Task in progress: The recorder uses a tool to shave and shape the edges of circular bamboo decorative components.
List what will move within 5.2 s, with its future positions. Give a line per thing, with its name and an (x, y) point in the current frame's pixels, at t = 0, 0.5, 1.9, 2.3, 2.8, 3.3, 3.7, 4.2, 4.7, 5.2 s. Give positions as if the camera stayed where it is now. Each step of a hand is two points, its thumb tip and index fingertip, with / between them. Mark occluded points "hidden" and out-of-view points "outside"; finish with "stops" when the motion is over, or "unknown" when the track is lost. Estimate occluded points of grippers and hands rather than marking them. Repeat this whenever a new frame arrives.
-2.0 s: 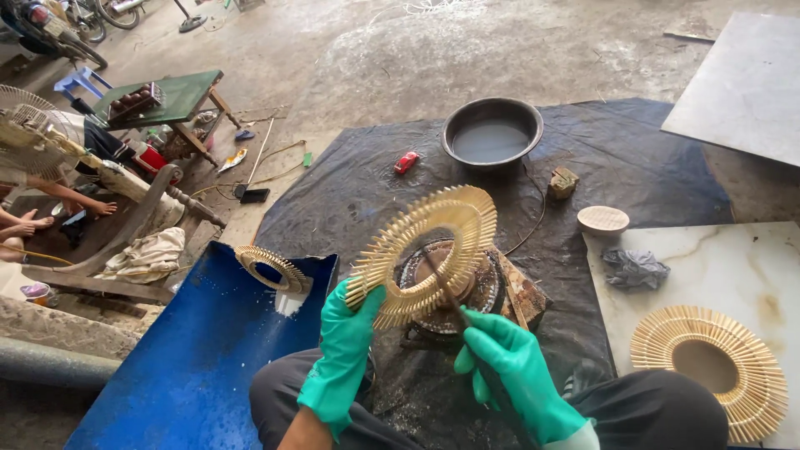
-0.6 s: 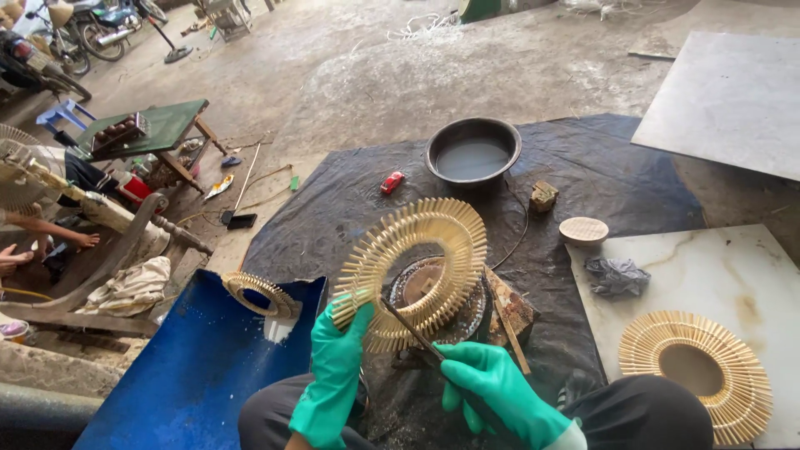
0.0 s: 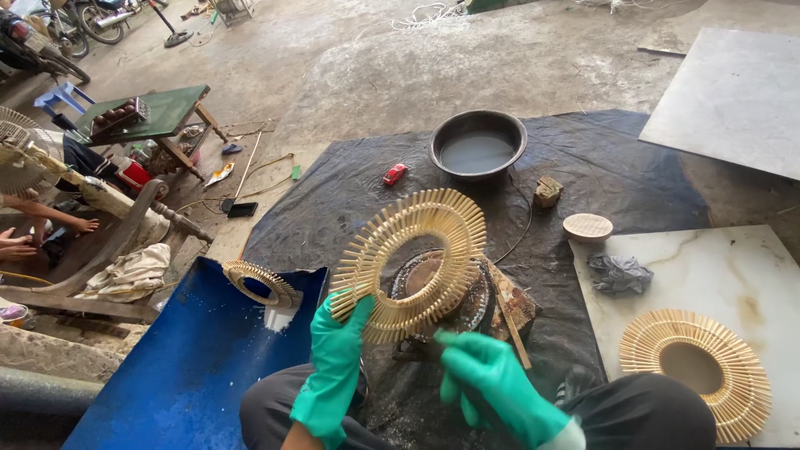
spoked bamboo ring: (410, 265) (418, 274) (410, 269) (417, 274) (415, 272) (414, 271) (426, 277) (415, 268) (410, 275) (405, 271)
long dark metal blade: (448, 350) (454, 354) (444, 336) (456, 352) (459, 347) (463, 366) (455, 359) (462, 364) hidden hidden
left hand: (367, 304)/(362, 291) (380, 311)/(374, 292) (368, 306)/(363, 290) (379, 316)/(371, 294) (371, 310)/(365, 293) (369, 308)/(363, 290) (377, 307)/(372, 289) (370, 304)/(364, 290) (362, 305)/(358, 298) (358, 288)/(352, 274)
right hand: (459, 347)/(446, 333) (458, 344)/(439, 336) (455, 356)/(442, 343) (463, 347)/(443, 339) (459, 351)/(444, 338) (457, 356)/(443, 346) (458, 349)/(443, 343) (467, 333)/(458, 323) (451, 362)/(443, 352) unknown

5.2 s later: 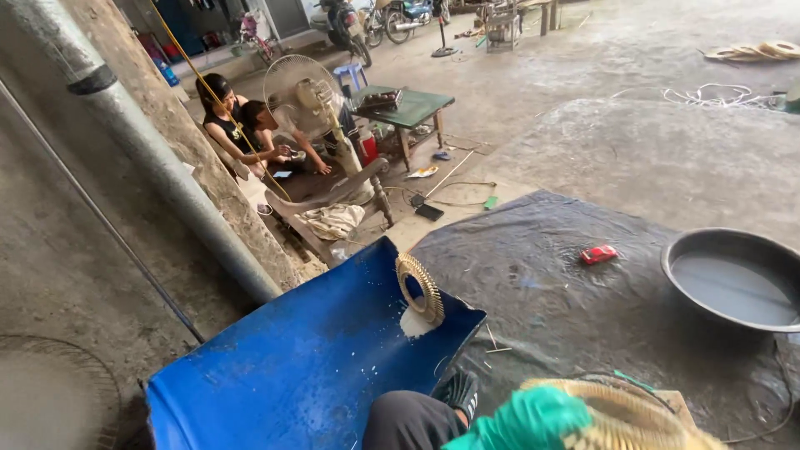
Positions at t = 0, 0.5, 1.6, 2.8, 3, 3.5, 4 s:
spoked bamboo ring: (625, 421) (656, 405) (641, 428) (653, 430) stops
left hand: (551, 395)/(552, 376) (669, 375)/(624, 329) (582, 393)/(571, 377) outside/(663, 409) outside/(667, 415) outside/(674, 418) outside/(677, 423)

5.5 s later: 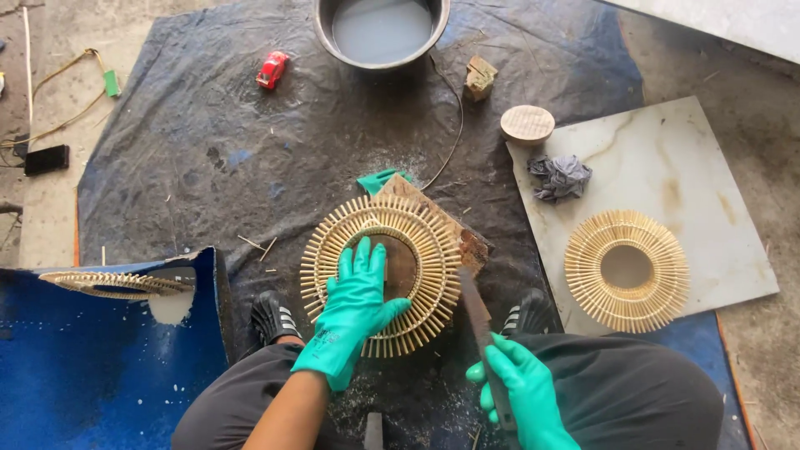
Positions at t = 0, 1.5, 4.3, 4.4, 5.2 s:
spoked bamboo ring: (381, 275) (377, 273) (373, 217) (379, 239) (365, 284)
long dark metal blade: (486, 346) (454, 269) hidden hidden (451, 217)
left hand: (405, 304)/(376, 242) (318, 271)/(316, 253) (312, 253)/(287, 244) (318, 268)/(291, 255) (388, 326)/(367, 233)
right hand: (487, 345)/(483, 335) (451, 261)/(459, 236) (444, 199)/(458, 185) (431, 203)/(442, 199) (415, 249)/(437, 250)

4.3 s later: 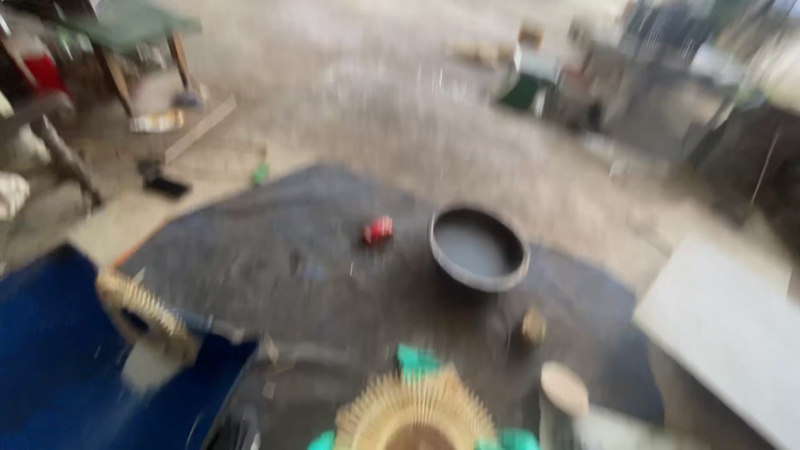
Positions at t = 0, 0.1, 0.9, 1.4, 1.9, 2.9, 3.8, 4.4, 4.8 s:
spoked bamboo ring: (415, 419) (418, 446) outside outside outside outside outside outside outside
round brown wooden mold disc: (418, 439) (418, 439) (418, 439) outside outside outside outside outside outside
left hand: (340, 418)/(324, 394) (346, 439)/(329, 409) outside/(434, 437) outside (387, 431)/(389, 426) outside (394, 426)/(394, 425) (412, 422)/(413, 418) (424, 421)/(414, 416)
right hand: (487, 443)/(502, 437) (483, 441)/(489, 443) outside outside (511, 445)/(479, 444) outside (429, 436)/(445, 443) (432, 435)/(444, 442) (439, 434)/(444, 439)

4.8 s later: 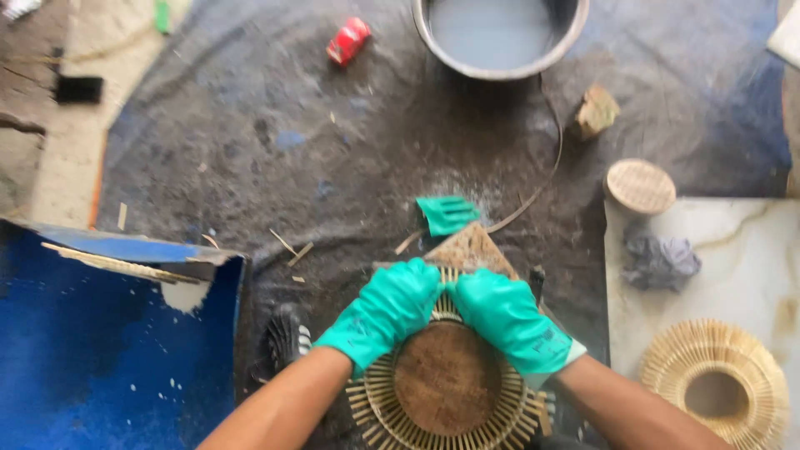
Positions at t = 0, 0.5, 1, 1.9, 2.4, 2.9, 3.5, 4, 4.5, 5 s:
spoked bamboo ring: (445, 369) (445, 377) (439, 369) (445, 360) (447, 352) (428, 347) (413, 371) (417, 345) (415, 354) (421, 345)
round brown wooden mold disc: (446, 378) (443, 380) (443, 366) (445, 367) (446, 356) (431, 346) (412, 376) (414, 347) (417, 354) (421, 347)
left hand: (439, 290)/(426, 286) (428, 291)/(416, 290) (343, 300)/(347, 291) (412, 283)/(404, 280) (420, 271)/(408, 270) (338, 295)/(350, 288) (392, 356)/(356, 302) (381, 334)/(355, 290) (404, 352)/(352, 290) (397, 350)/(351, 296)
right hand: (463, 294)/(471, 297) (453, 292)/(466, 296) (524, 315)/(533, 326) (433, 280)/(455, 277) (436, 274)/(462, 273) (509, 304)/(521, 317) (401, 292)/(429, 287) (456, 261)/(467, 259) (420, 277)/(447, 279) (454, 263)/(475, 265)

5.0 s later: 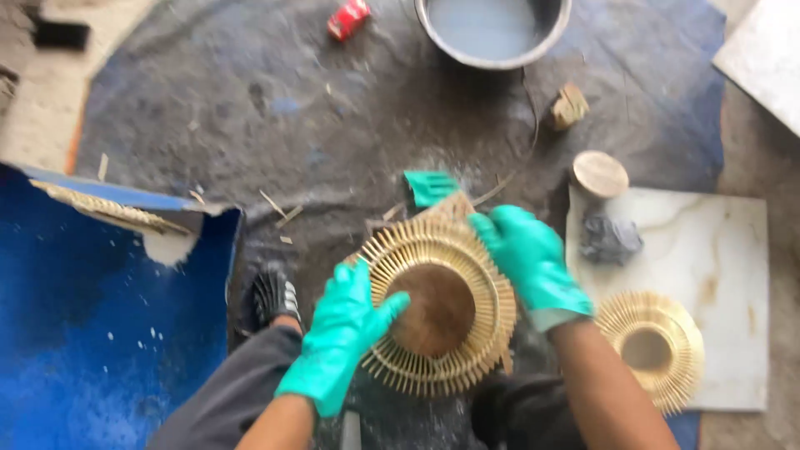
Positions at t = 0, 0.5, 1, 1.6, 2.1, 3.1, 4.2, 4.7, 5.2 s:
spoked bamboo ring: (430, 306) (428, 309) (432, 314) (435, 326) (429, 327) (428, 316) (441, 313) (435, 305) (429, 308)
round brown wooden mold disc: (430, 309) (430, 311) (430, 315) (435, 326) (429, 329) (431, 317) (440, 313) (435, 304) (429, 305)
left hand: (407, 311)/(364, 261) (419, 306)/(388, 246) (413, 310)/(375, 255) (407, 320)/(375, 265) (369, 306)/(347, 286) (427, 307)/(392, 245) (415, 302)/(378, 247) (415, 310)/(376, 245) (365, 282)/(352, 265)
right hand: (465, 231)/(483, 236) (444, 244)/(467, 249) (488, 239)/(509, 254) (465, 248)/(483, 249) (512, 294)/(504, 304) (480, 246)/(497, 264) (515, 257)/(526, 284) (491, 264)/(502, 282) (536, 271)/(546, 296)

